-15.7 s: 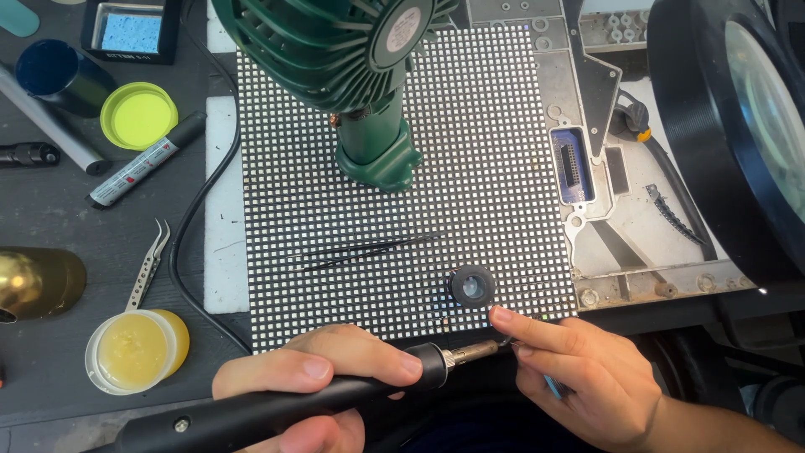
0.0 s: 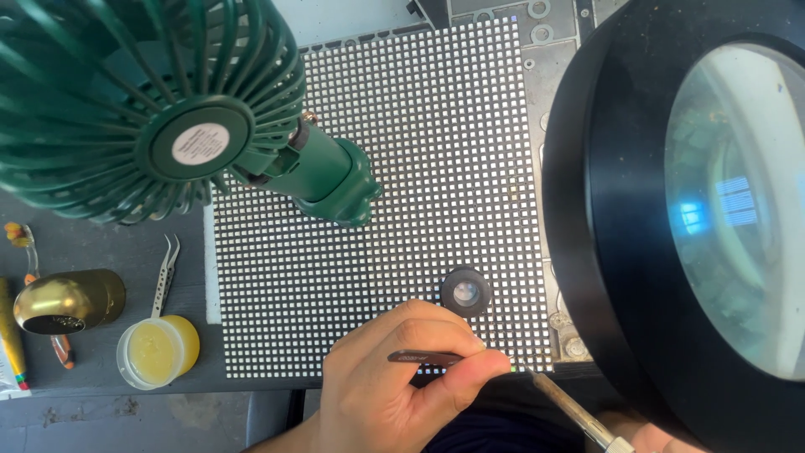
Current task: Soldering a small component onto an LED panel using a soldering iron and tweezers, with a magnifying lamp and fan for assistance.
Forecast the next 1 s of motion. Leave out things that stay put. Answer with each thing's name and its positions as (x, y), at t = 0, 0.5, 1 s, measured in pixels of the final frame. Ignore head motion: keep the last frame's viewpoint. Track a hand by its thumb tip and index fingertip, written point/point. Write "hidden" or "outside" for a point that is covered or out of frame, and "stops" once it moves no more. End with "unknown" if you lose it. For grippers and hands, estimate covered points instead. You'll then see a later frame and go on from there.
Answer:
black tweezers: (440, 360) outside outside
left hand: (500, 359)/(477, 353) outside outside

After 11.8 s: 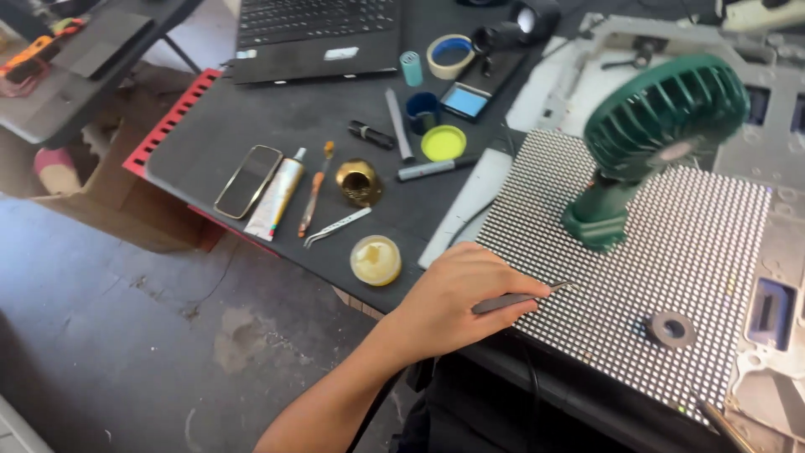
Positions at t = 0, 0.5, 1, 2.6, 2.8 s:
black-handled soldering iron: hidden hidden hidden outside (802, 436)
black tweezers: (516, 298) (485, 287) (489, 272) stops
small blue solder spool: hidden hidden hidden (608, 364) (610, 318)
left hand: (533, 303)/(547, 292) (563, 291)/(567, 288) outside (647, 365)/(630, 360) (647, 323)/(638, 318)

